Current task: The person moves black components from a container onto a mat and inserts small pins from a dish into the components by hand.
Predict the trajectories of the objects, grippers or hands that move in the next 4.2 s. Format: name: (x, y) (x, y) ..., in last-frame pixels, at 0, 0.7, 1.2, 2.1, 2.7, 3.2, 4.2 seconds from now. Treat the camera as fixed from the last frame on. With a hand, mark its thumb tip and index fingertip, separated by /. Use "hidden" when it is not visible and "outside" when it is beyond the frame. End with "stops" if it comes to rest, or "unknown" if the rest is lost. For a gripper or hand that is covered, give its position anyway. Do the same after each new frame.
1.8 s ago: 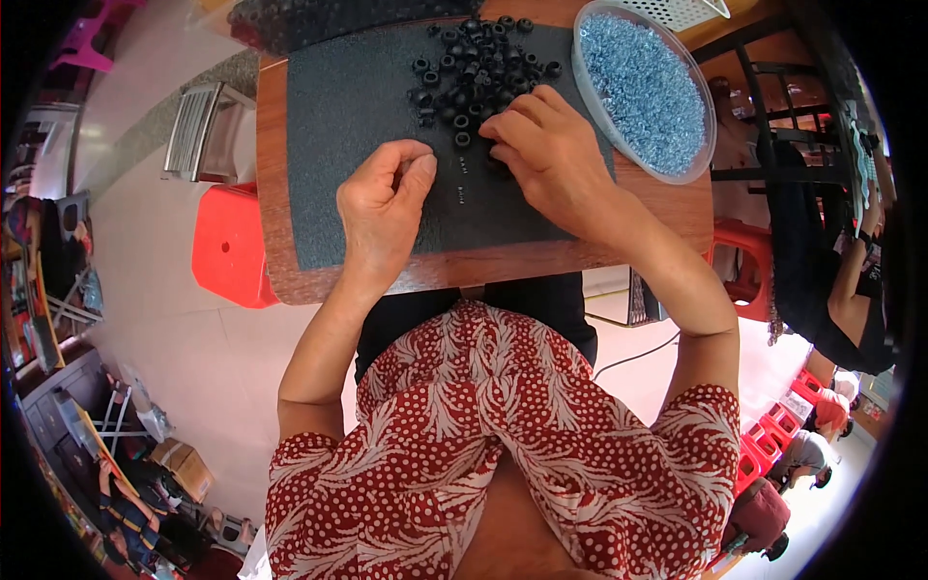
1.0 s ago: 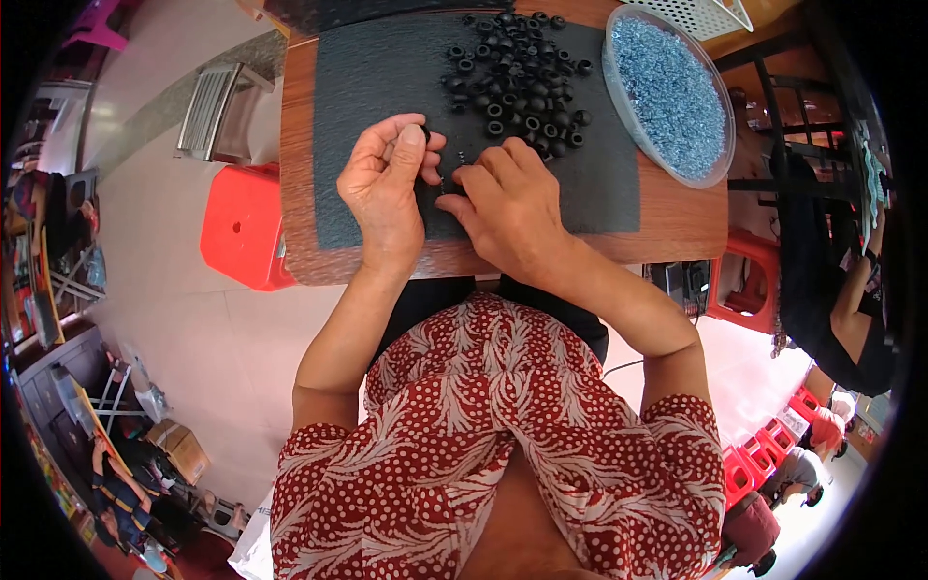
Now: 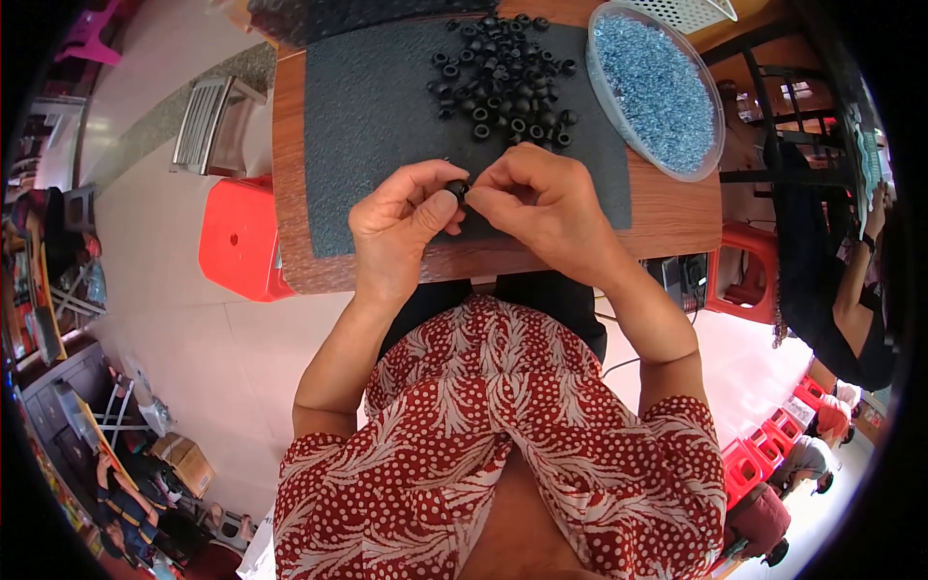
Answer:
black round cord-lock shell: (457, 190) (440, 182) (426, 177) (478, 170) (503, 173) (508, 177) (509, 189)
small metal spring: (467, 187) (443, 181) (429, 177) (481, 168) (505, 172) hidden hidden
small black plunger: hidden hidden hidden (496, 166) (522, 169) (522, 176) (522, 188)
left hand: (454, 194)/(455, 170) (430, 182)/(443, 165) (412, 175)/(426, 159) (465, 169)/(479, 152) (487, 173)/(505, 152) (503, 183)/(508, 158) (507, 194)/(508, 171)
right hand: (480, 198)/(486, 192) (480, 137)/(486, 127) (448, 133)/(455, 122) (510, 168)/(504, 158) (537, 172)/(531, 160) (536, 176)/(533, 166) (535, 186)/(535, 176)

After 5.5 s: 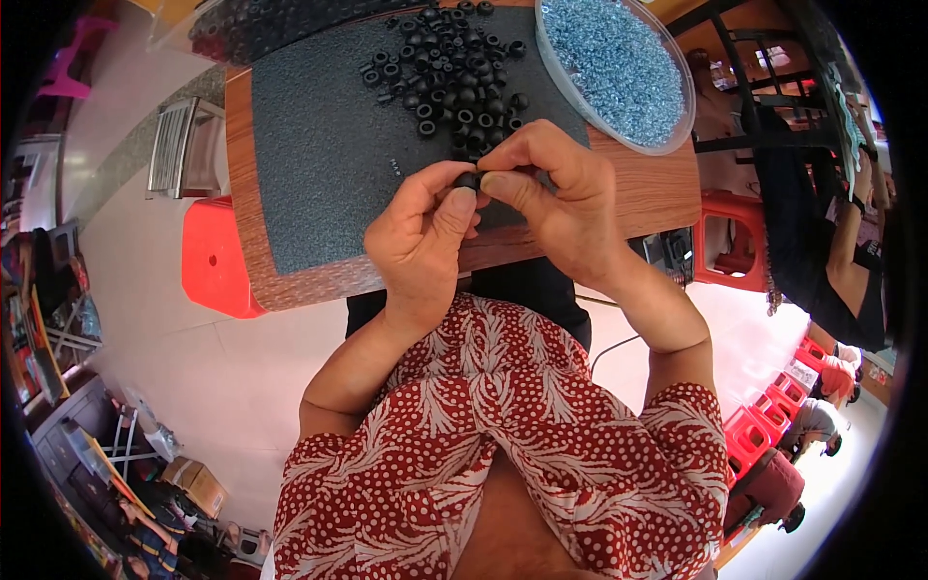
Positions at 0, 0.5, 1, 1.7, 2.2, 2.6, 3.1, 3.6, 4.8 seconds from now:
black round cord-lock shell: (467, 183) (473, 179) (475, 188) (482, 187) (477, 191) (481, 192) (483, 193) (484, 207) (469, 196)
left hand: (466, 190)/(465, 167) (467, 184)/(472, 161) (465, 189)/(479, 170) (474, 185)/(488, 176) (462, 181)/(475, 177) (464, 182)/(475, 175) (456, 187)/(480, 186) (473, 206)/(490, 203) (473, 206)/(470, 175)
right hand: (492, 184)/(497, 175) (497, 179)/(497, 161) (497, 184)/(495, 168) (500, 182)/(493, 166) (499, 203)/(498, 168) (475, 214)/(484, 179) (486, 206)/(507, 189) (488, 228)/(512, 200) (495, 196)/(483, 167)

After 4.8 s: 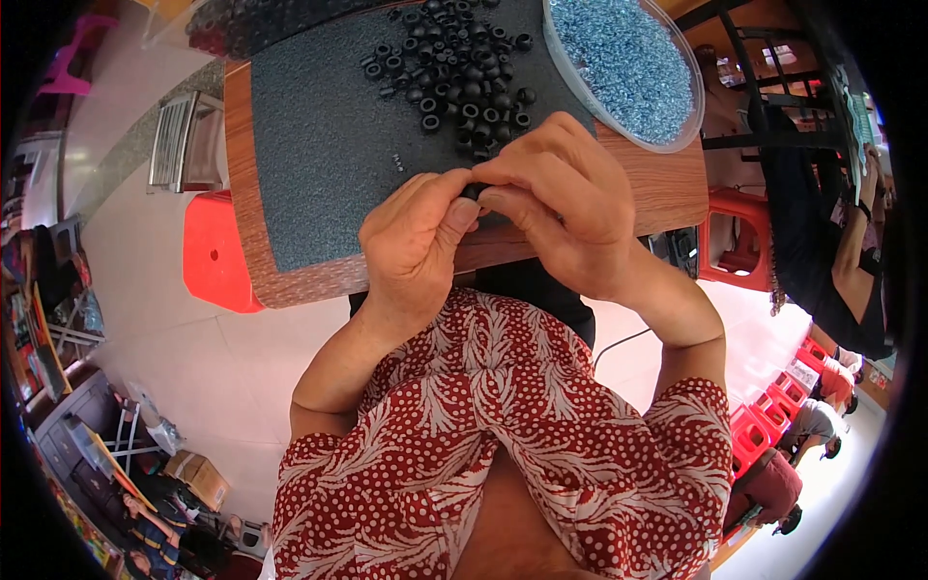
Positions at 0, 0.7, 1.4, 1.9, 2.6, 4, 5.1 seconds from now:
black round cord-lock shell: (473, 193) (473, 193) (481, 199) (480, 197) (487, 213) (488, 202) (486, 222)
left hand: (477, 203)/(474, 171) (474, 200)/(480, 174) (468, 191)/(480, 182) (464, 182)/(473, 173) (475, 207)/(490, 209) (476, 203)/(487, 182) (484, 230)/(494, 213)
right hand: (500, 193)/(488, 163) (509, 207)/(498, 172) (504, 213)/(491, 176) (480, 213)/(492, 181) (488, 229)/(509, 208) (496, 212)/(518, 196) (503, 227)/(518, 205)

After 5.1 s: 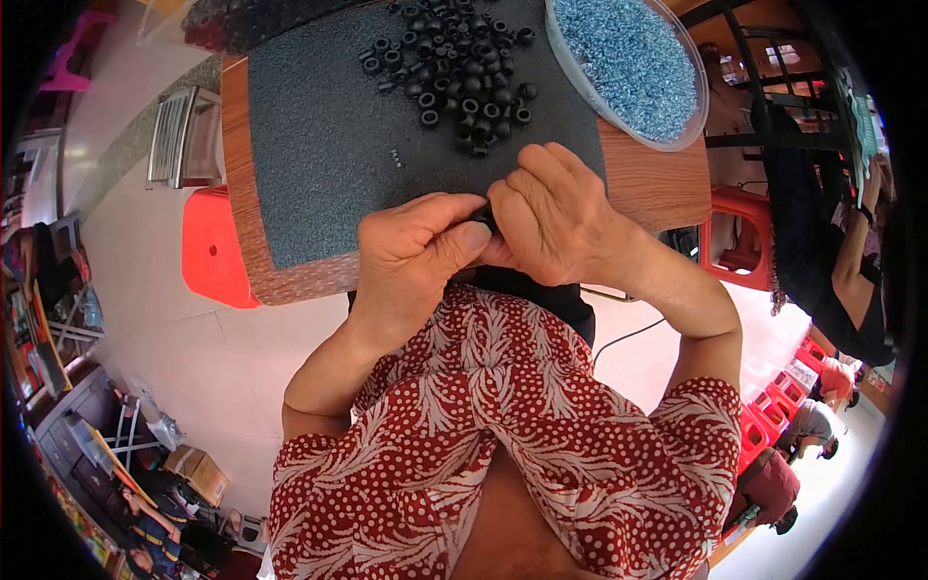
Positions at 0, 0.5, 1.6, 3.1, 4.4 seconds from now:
black round cord-lock shell: (484, 219) (493, 211) (594, 2) hidden hidden
black round cord-lock shell: hidden hidden hidden (372, 110) (376, 191)
small metal spring: (396, 158) (396, 158) (396, 158) (396, 158) (415, 144)
left hand: (482, 227)/(492, 211) (498, 224)/(504, 214) (343, 114)/(346, 101) (369, 128)/(358, 106) (375, 194)/(371, 168)
right hand: (502, 224)/(517, 203) (513, 226)/(539, 214) (555, 7)/(614, 30) (447, 105)/(445, 86) (428, 151)/(442, 150)

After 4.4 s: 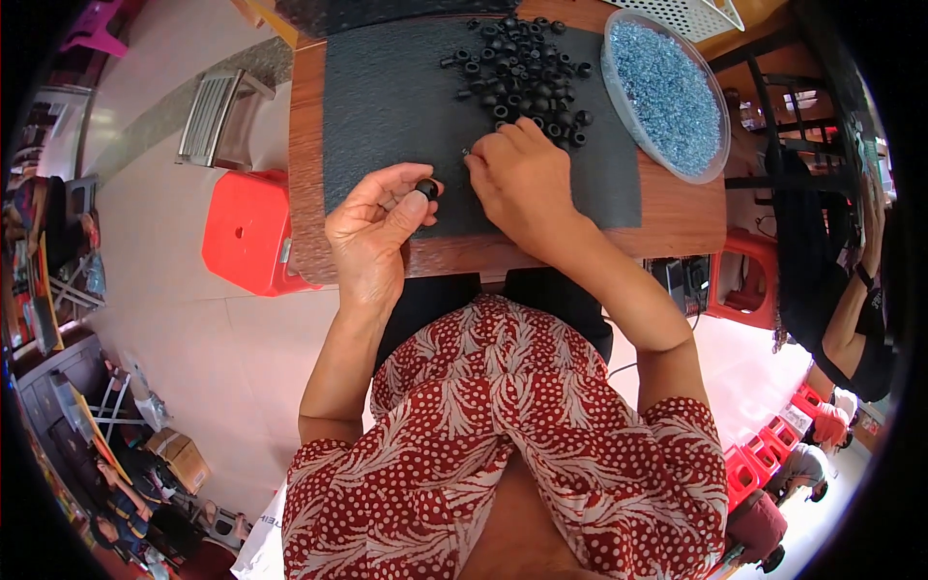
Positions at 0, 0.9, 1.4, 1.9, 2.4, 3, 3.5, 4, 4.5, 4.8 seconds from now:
black round cord-lock shell: (426, 190) (450, 184) (444, 181) (429, 175) (470, 170) (499, 175) (503, 179) stops
small metal spring: (465, 152) (454, 170) (447, 181) (432, 173) (473, 169) (502, 174) hidden hidden hidden hidden
small black plunger: hidden hidden hidden hidden (504, 146) (520, 175) stops
left hand: (425, 193)/(424, 168) (452, 181)/(459, 162) (435, 179)/(447, 164) (419, 173)/(432, 158) (461, 171)/(473, 149) (495, 183)/(496, 153) (505, 188)/(498, 159) stops
right hand: (475, 160)/(490, 161) (468, 181)/(488, 182) (473, 111)/(477, 100) (459, 119)/(465, 108) (508, 155)/(508, 138) (531, 187)/(532, 164) (530, 180)/(531, 172) (537, 170)/(533, 168) stops

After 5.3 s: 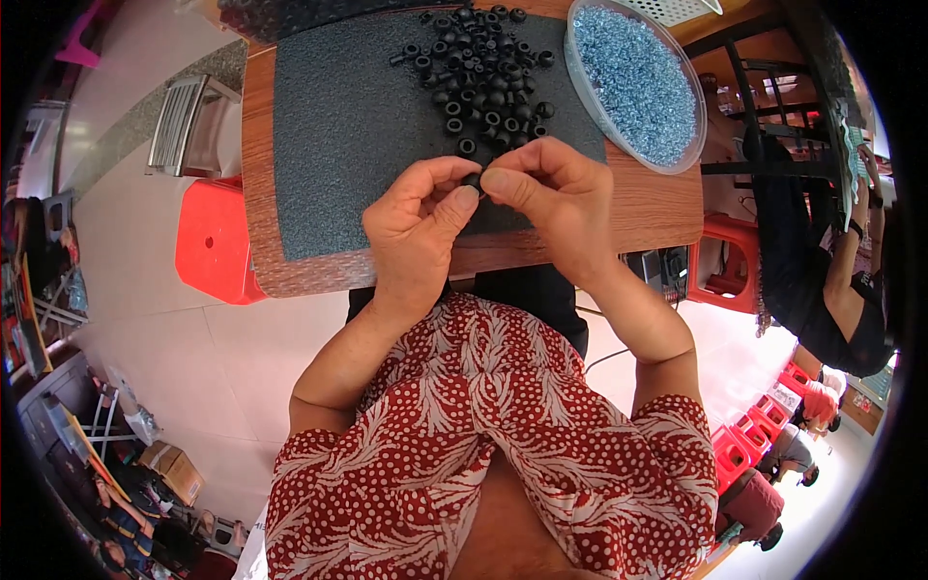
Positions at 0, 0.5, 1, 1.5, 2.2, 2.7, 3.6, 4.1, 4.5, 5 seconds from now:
black round cord-lock shell: (473, 184) (483, 177) (480, 197) (495, 191) (494, 177) (491, 185) (492, 200) (491, 195) (488, 192) (485, 206)
left hand: (471, 188)/(469, 165) (478, 184)/(481, 158) (474, 199)/(482, 179) (487, 182)/(494, 185) (481, 175)/(491, 167) (458, 168)/(484, 167) (477, 195)/(491, 187) (480, 190)/(499, 186) (476, 190)/(484, 177) (482, 204)/(490, 190)
right hand: (489, 179)/(495, 176) (502, 177)/(506, 159) (499, 196)/(504, 176) (510, 195)/(513, 168) (486, 208)/(496, 156) (487, 195)/(510, 169) (489, 217)/(522, 205) (486, 210)/(514, 198) (483, 213)/(514, 195) (494, 225)/(520, 212)

